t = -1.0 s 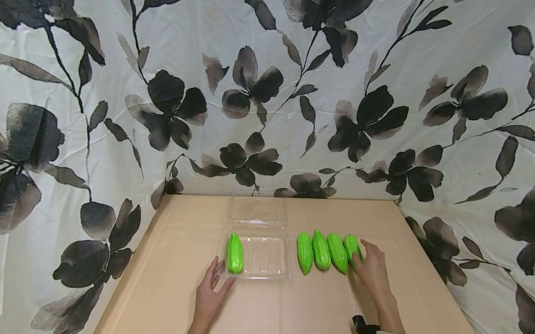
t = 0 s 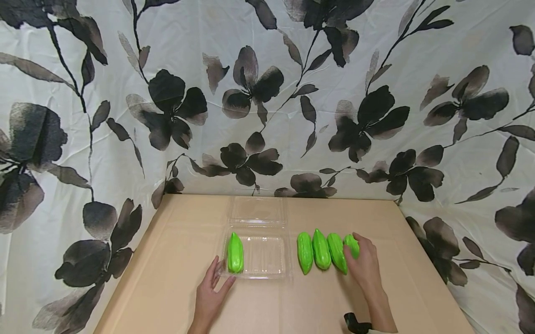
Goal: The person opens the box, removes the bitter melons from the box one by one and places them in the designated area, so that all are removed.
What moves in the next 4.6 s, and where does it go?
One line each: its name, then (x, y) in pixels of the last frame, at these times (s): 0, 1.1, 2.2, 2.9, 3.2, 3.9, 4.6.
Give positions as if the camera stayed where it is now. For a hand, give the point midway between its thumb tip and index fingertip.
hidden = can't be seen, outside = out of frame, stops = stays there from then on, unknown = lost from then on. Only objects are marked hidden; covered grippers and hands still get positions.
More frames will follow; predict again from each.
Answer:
right hand: (350, 242) (333, 242) (317, 242) (306, 244) (302, 245) (295, 246) (289, 246)

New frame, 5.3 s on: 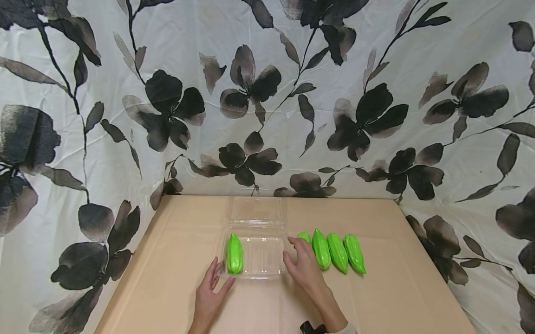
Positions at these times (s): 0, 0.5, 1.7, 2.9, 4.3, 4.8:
right hand: (286, 248) (285, 248) (261, 252) (250, 257) (244, 258) (243, 257)

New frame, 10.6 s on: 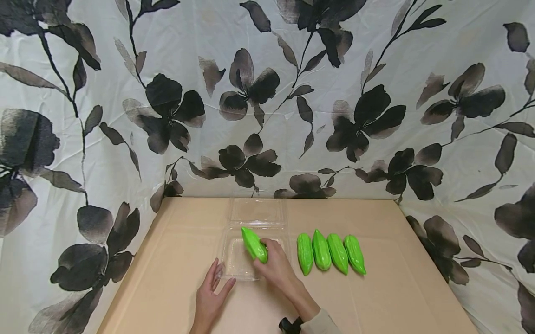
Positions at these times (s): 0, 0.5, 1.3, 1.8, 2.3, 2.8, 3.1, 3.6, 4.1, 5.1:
green bitter melon: (254, 245) (262, 244) (274, 240) (282, 238) (287, 237) (293, 236) (297, 236) (302, 236) (307, 236) (307, 238)
right hand: (257, 253) (264, 251) (276, 249) (284, 246) (289, 245) (296, 244) (299, 244) (304, 243) (309, 243) (310, 245)

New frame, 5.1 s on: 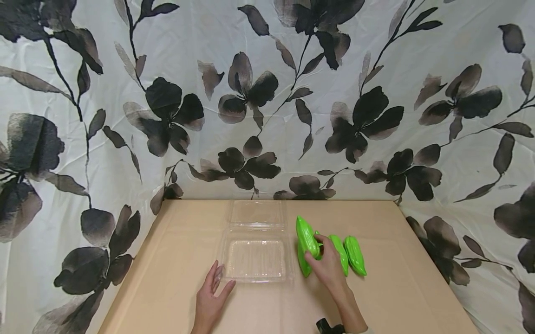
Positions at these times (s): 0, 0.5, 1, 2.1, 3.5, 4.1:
green bitter melon: (308, 238) (317, 237) (331, 234) (364, 239) (374, 253) (372, 254)
right hand: (310, 246) (320, 244) (334, 243) (369, 250) (381, 262) (379, 263)

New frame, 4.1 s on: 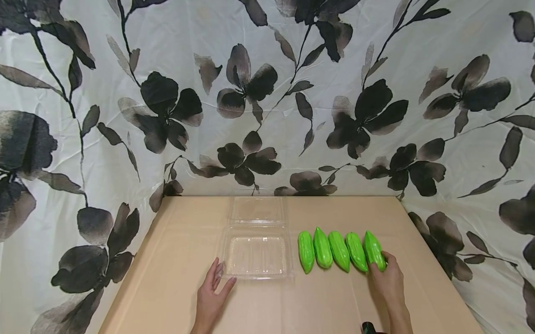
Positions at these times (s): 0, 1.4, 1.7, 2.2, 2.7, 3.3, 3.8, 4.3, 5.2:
right hand: (381, 261) (381, 259) (382, 258) (383, 255) (380, 252) (373, 252) (366, 249) (358, 249) (344, 249)

